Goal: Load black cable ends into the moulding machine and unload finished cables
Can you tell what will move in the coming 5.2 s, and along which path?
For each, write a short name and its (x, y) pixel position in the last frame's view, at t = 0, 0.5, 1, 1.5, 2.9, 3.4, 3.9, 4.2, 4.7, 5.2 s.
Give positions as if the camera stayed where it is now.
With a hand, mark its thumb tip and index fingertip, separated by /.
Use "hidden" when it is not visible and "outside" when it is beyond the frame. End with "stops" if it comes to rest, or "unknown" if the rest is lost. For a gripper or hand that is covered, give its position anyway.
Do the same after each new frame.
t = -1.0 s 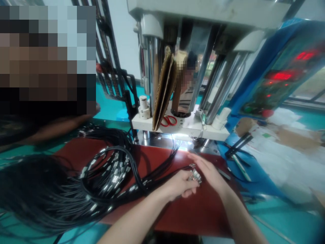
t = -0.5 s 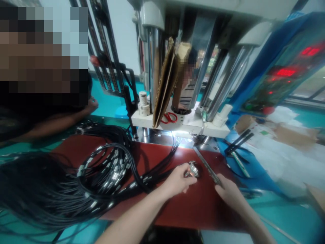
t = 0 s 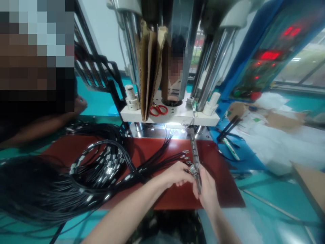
slotted metal connector holder bar: (196, 159) (195, 158) (200, 159) (194, 159) (187, 157) (192, 160) (187, 156) (191, 159) (193, 161) (192, 158)
bunch of black cables with metal plugs: (140, 176) (139, 176) (139, 174) (139, 176) (135, 175) (137, 175) (135, 174) (137, 174) (136, 170) (136, 170)
left hand: (194, 180)/(191, 180) (196, 179)/(195, 180) (197, 169)/(194, 172) (197, 172)/(195, 174) (189, 169)/(186, 171) (186, 161)/(184, 166) (187, 160)/(184, 165) (184, 155)/(183, 157) (184, 149)/(181, 154) (188, 155)/(184, 158)
right hand: (200, 168)/(193, 165) (201, 168)/(194, 164) (203, 169)/(196, 172) (199, 169)/(194, 162) (193, 171)/(190, 164) (199, 171)/(195, 165) (193, 172)/(190, 164) (198, 171)/(194, 164) stops

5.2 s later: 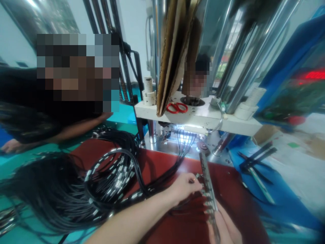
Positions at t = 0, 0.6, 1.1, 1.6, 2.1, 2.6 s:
slotted metal connector holder bar: (209, 190) (207, 190) (211, 189) (212, 196) (207, 197) (209, 196)
left hand: (204, 184)/(198, 186) (204, 185)/(197, 187) (195, 168)/(197, 176) (203, 178)/(201, 181) (204, 185)/(199, 183) (190, 175)/(186, 175)
right hand: (217, 208)/(210, 198) (214, 209)/(209, 198) (218, 213)/(213, 200) (219, 217)/(214, 202) (216, 217)/(211, 202) (217, 217)/(212, 203)

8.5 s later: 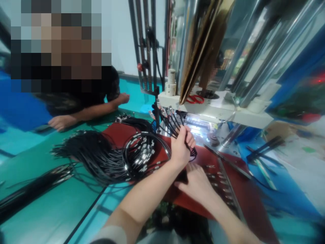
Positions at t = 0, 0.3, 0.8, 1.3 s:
bunch of black cables with metal plugs: (170, 157) (176, 154) (171, 151) (166, 148)
bunch of black cables with metal plugs: (184, 141) (160, 119) (132, 95) (144, 119)
left hand: (183, 124)/(188, 131) (150, 100)/(155, 106) (110, 74)/(113, 72) (143, 112)/(143, 111)
right hand: (182, 181)/(186, 169) (182, 167)/(181, 167) unknown

